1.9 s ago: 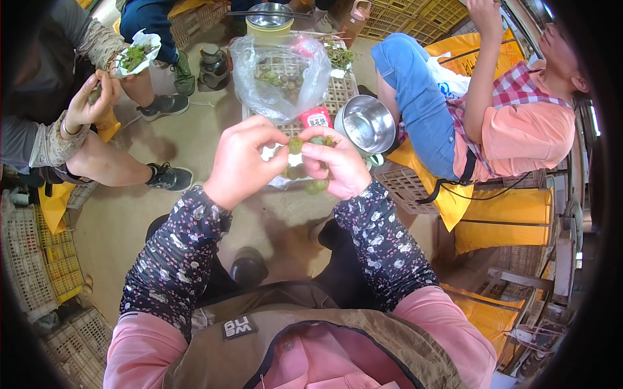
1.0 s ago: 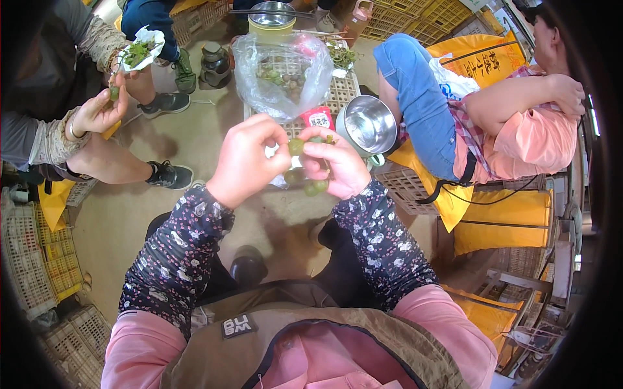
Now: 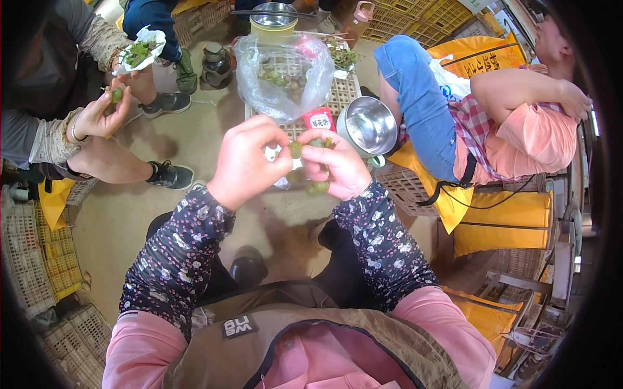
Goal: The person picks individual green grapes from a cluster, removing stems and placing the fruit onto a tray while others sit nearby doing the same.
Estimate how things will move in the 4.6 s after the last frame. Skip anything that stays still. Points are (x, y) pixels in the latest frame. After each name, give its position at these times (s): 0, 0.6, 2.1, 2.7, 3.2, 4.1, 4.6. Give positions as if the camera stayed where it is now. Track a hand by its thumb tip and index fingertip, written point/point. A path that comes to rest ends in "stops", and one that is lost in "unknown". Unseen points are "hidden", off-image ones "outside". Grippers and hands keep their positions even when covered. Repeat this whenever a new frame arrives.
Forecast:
small bunch of green grapes: (317, 165) (316, 163) (314, 149) (311, 150) (315, 155) (318, 162) (323, 144)
single green grape: (295, 150) (292, 145) (297, 145) (296, 142) (299, 144) (299, 146) (304, 131)
left hand: (285, 149)/(283, 145) (281, 148)/(280, 144) (286, 147)/(285, 142) (285, 140)/(286, 138) (292, 141)/(293, 143) (288, 140)/(291, 142) (294, 138)/(294, 133)
right hand: (306, 149)/(302, 142) (303, 144)/(301, 135) (297, 157)/(299, 141) (299, 153)/(298, 136) (304, 148)/(303, 138) (309, 152)/(300, 140) (303, 146)/(313, 133)

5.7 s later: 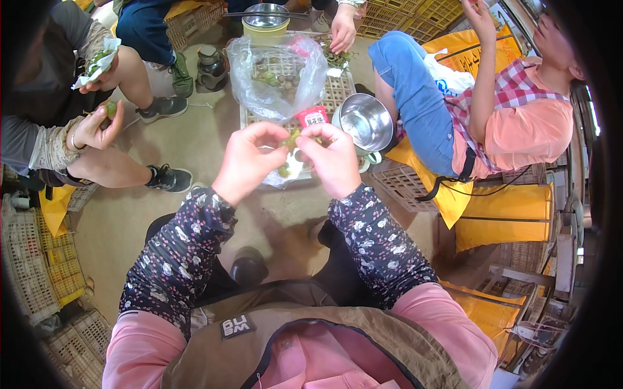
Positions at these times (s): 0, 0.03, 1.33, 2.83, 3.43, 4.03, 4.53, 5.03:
single green grape: (291, 141) (291, 141) (286, 144) (286, 145) (299, 188) hidden hidden hidden
left hand: (287, 150)/(287, 138) (286, 150)/(287, 138) (279, 145)/(277, 137) (284, 148)/(283, 139) (291, 193)/(286, 175) (273, 179)/(281, 191) (271, 145)/(276, 132) (274, 156)/(277, 138)
right hand: (298, 140)/(299, 137) (299, 139)/(299, 138) (296, 145)/(303, 136) (296, 151)/(293, 147) (292, 155)/(295, 148) (296, 157)/(304, 150) (295, 162)/(304, 151) (303, 153)/(305, 145)

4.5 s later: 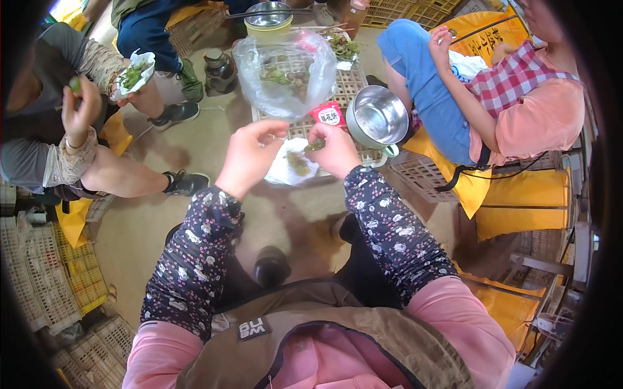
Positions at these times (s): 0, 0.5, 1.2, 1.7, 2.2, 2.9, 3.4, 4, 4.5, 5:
small bunch of green grapes: (317, 145) (325, 147) (329, 157) (327, 160) (330, 158) (334, 149) (334, 144) (336, 147) stops
single green grape: hidden hidden (305, 137) (300, 137) (304, 135) (313, 125) (319, 120) (327, 115) (331, 116) (334, 113)
left hand: (282, 141)/(286, 128) (286, 152)/(287, 135) (287, 138)/(282, 141) (297, 149)/(298, 127) (279, 142)/(287, 139) (286, 138)/(286, 139) (286, 143)/(290, 142) (285, 141)/(288, 130) (330, 383)/(358, 382) (321, 372)/(353, 369)
right hand: (308, 157)/(316, 146) (314, 148)/(316, 139) (322, 135)/(321, 131) (313, 139)/(309, 131) (319, 135)/(314, 130) (328, 124)/(326, 121) (334, 119)/(330, 116) (343, 116)/(333, 114) (347, 118)/(339, 115) (350, 114)/(342, 111)

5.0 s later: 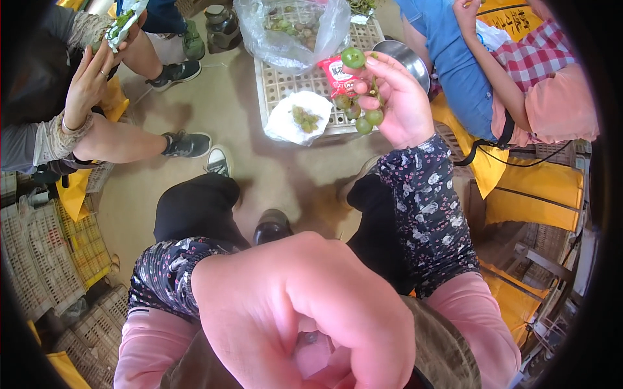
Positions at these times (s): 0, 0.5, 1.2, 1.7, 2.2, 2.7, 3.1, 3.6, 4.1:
small bunch of green grapes: (359, 99) (365, 98) (363, 97) (361, 97) (360, 101) (347, 103) (344, 97) (353, 92) (346, 97)
single green grape: (352, 58) (355, 56) (350, 58) (346, 59) (337, 66) (315, 79) (313, 82) (297, 75) (307, 73)
left hand: outside (308, 105)/(307, 101) (290, 105)/(298, 96) (292, 101)/(299, 91) (302, 90)/(304, 80) (319, 95)/(316, 62) (315, 97)/(314, 72) (300, 89)/(301, 67) (295, 78)/(302, 60)

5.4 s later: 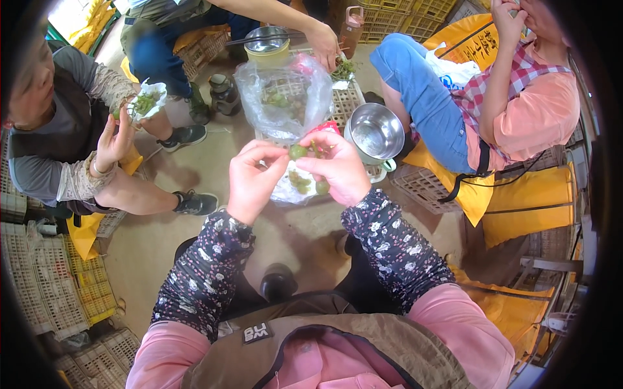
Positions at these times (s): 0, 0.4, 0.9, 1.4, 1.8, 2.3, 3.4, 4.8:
small bunch of green grapes: (317, 163) (316, 168) (315, 174) (317, 173) (316, 175) (316, 177) (317, 173) (317, 178)
right hand: (301, 165)/(303, 147) (300, 163)/(304, 148) (308, 155)/(305, 145) (302, 161)/(302, 149) (301, 164)/(302, 154) (301, 164)/(301, 156) (306, 160)/(305, 143) (306, 165)/(303, 152)

